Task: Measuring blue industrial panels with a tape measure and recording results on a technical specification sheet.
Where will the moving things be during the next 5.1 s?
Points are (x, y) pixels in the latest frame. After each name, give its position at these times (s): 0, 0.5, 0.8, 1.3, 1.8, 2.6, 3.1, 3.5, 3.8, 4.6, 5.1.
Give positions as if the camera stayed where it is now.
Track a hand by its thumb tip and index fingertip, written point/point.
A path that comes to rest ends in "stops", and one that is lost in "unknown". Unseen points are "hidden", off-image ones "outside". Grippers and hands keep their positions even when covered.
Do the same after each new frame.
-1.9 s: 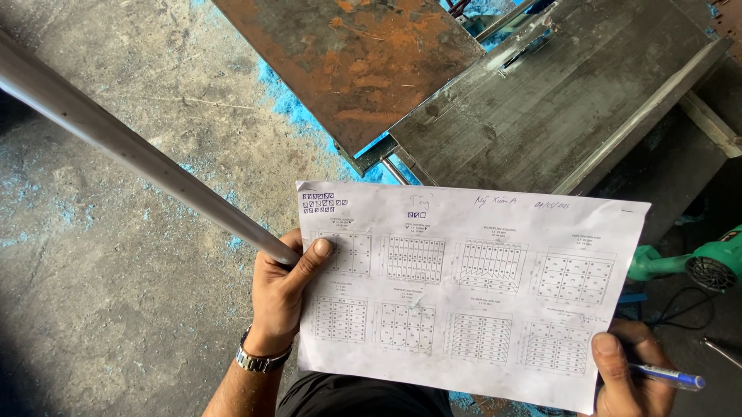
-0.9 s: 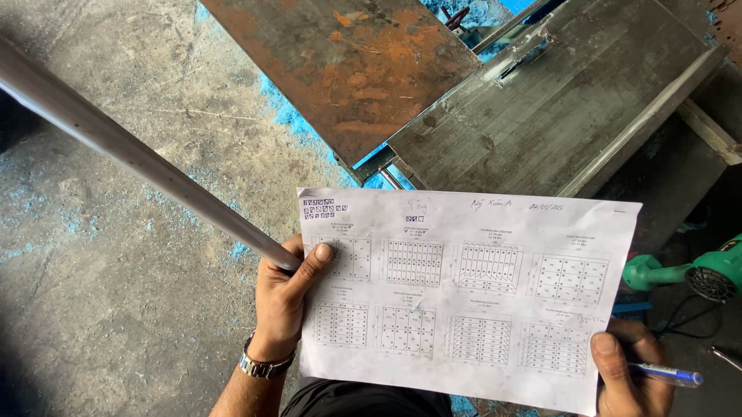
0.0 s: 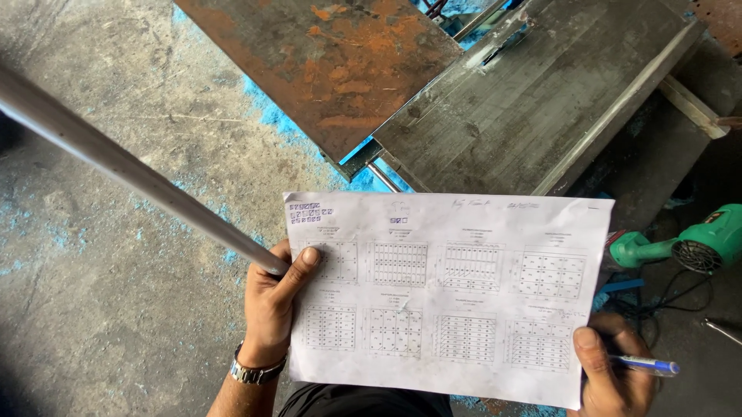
white specification sheet: (442, 295) (442, 291) (445, 293) (436, 287) (315, 213) (421, 292) (439, 288) (433, 293) (424, 292) stops
blue ballpoint pen: (640, 364) (636, 361) (640, 364) (634, 366) (513, 375) (613, 373) (626, 362) (622, 374) (620, 373) (621, 375) (619, 369)
measuring tape strip: (151, 185) (160, 180) (156, 176) (162, 184) (153, 216) (161, 172) (159, 170) (140, 162) (150, 172) (165, 188) (160, 196)
left hand: (310, 255)/(315, 266) (315, 254)/(316, 270) (315, 255)/(320, 266) (302, 252)/(312, 254) (203, 216)/(213, 227) (296, 252)/(304, 258) (303, 253)/(314, 251) (298, 251)/(309, 259) (296, 247)/(307, 249) (292, 246)/(302, 258) (290, 249)/(299, 260)
right hand: (585, 346)/(577, 332) (585, 342)/(578, 325) (589, 345)/(581, 328) (585, 356)/(576, 340) (481, 362)/(475, 380) (562, 346)/(547, 337) (577, 338)/(564, 331) (572, 352)/(555, 335) (568, 352)/(553, 332) stops

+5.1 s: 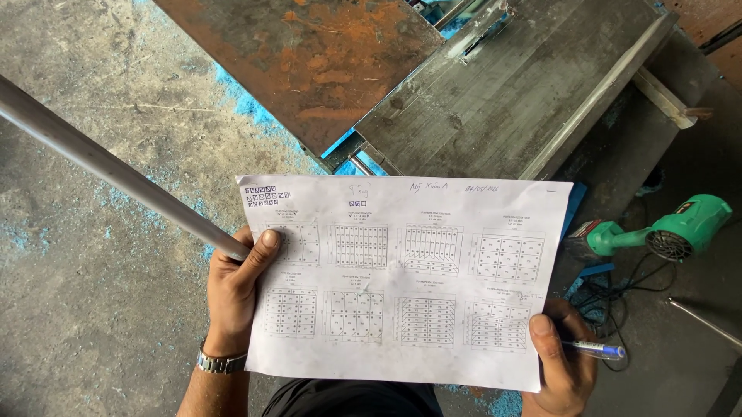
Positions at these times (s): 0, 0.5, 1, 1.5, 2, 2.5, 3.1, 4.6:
white specification sheet: (402, 278) (426, 264) (439, 235) (458, 231) (464, 222) (476, 231) (487, 244) (408, 238)
blue ballpoint pen: (590, 347) (603, 320) (590, 299) (596, 295) (595, 287) (612, 301) (625, 318) (503, 263)
measuring tape strip: (130, 182) (1, 208) hidden outside outside (255, 315) (213, 195) (279, 189)
left hand: (269, 237)/(278, 249) (273, 244)/(285, 236) (258, 248)/(275, 268) (188, 253)/(225, 248) (68, 285)/(133, 260) (269, 310)/(268, 336) (226, 253)/(236, 274) (303, 241)/(304, 235)
right hand: (544, 329)/(529, 312) (554, 302)/(550, 292) (545, 280)/(544, 260) (557, 275)/(551, 267) (558, 264)/(554, 256) (575, 277)/(572, 270) (587, 294)/(584, 284) (474, 260)/(475, 254)

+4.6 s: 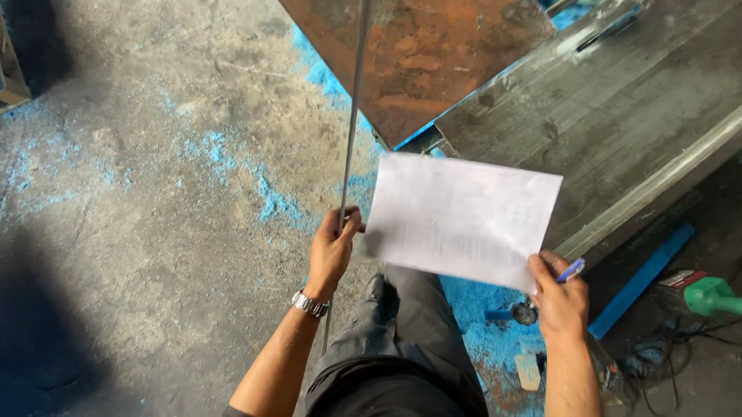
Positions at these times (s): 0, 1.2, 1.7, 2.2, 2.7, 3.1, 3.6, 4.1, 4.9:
white specification sheet: (461, 221) (482, 161) (502, 160) (516, 116) (518, 92) stops
blue ballpoint pen: (568, 273) (522, 212) (543, 208) (555, 171) (438, 51) (454, 87) (560, 196) (584, 145) (615, 168)
measuring tape strip: (347, 180) (474, 40) (485, 31) (452, 50) (430, 38) stops
left hand: (356, 217)/(357, 209) (430, 79)/(424, 86) (441, 62)/(439, 65) (437, 56)/(440, 50) (469, 128)/(460, 133) (490, 182)/(501, 164) (427, 76)/(420, 58) (451, 63)/(450, 43) (449, 54)/(451, 34)
right hand: (535, 264)/(536, 256) (509, 200)/(501, 217) (525, 198)/(524, 209) (541, 162)/(533, 177) (429, 59)/(435, 52) (436, 77)/(443, 95) (594, 182)/(569, 182) (602, 132)/(586, 144) (641, 159)/(619, 164)

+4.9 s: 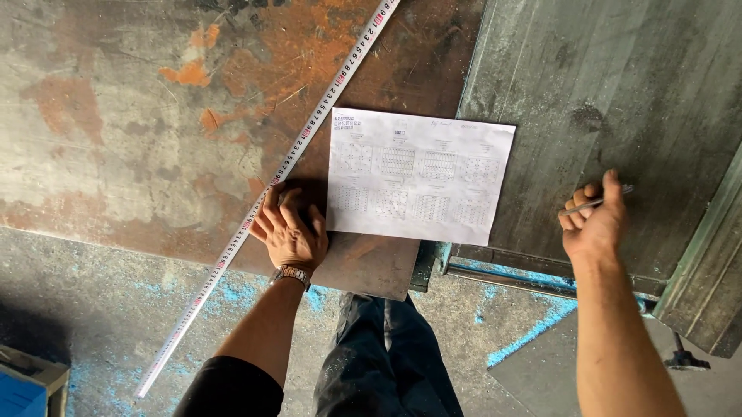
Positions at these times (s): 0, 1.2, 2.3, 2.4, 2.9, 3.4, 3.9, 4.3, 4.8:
blue ballpoint pen: (594, 202) (402, 231) (398, 235) (398, 234) (401, 232) (401, 231) (425, 226) (439, 193) (437, 190)
right hand: (617, 173)/(595, 196) (383, 221)/(397, 221) (387, 230)/(383, 212) (388, 229)/(385, 210) (391, 228)/(388, 209) (391, 227)/(388, 208) (411, 219)/(409, 202) (423, 191)/(427, 171) (423, 187)/(426, 167)

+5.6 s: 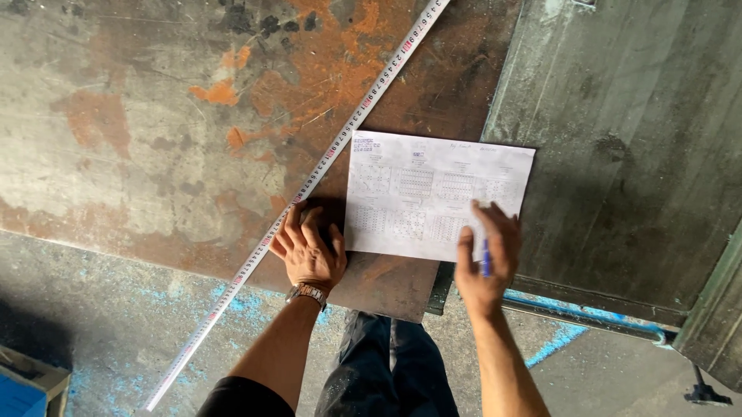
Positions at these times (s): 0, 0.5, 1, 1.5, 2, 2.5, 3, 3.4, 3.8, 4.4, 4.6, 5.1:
blue ballpoint pen: (485, 243) (385, 250) (408, 250) (445, 234) (449, 215) (450, 215) (489, 218) (508, 215) (508, 213) stops
right hand: (461, 226)/(469, 207) (368, 252)/(369, 225) (391, 253)/(395, 228) (428, 234)/(433, 212) (431, 215)/(437, 190) (434, 215)/(437, 190) (473, 213)/(479, 190) (506, 215)/(497, 189) (510, 213)/(500, 186) (516, 213)/(506, 184) stops

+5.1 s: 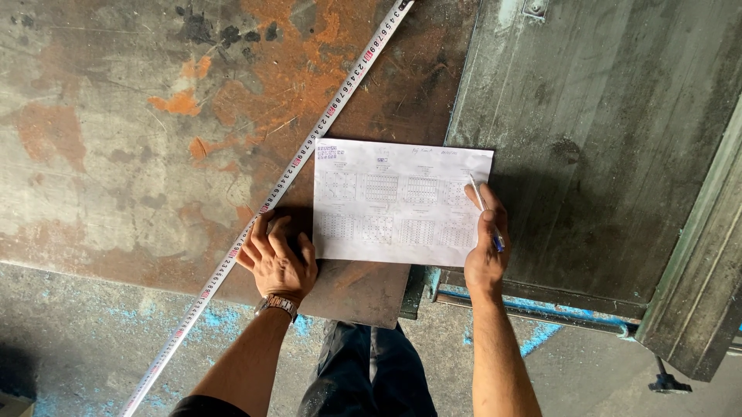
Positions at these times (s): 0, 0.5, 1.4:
blue ballpoint pen: (486, 213) (478, 217) (488, 374)
left hand: (305, 234)/(286, 219) (302, 235)/(282, 222) (310, 197)/(285, 194)
right hand: (490, 215)/(484, 185) (479, 218)/(475, 189) (475, 354)/(477, 339)

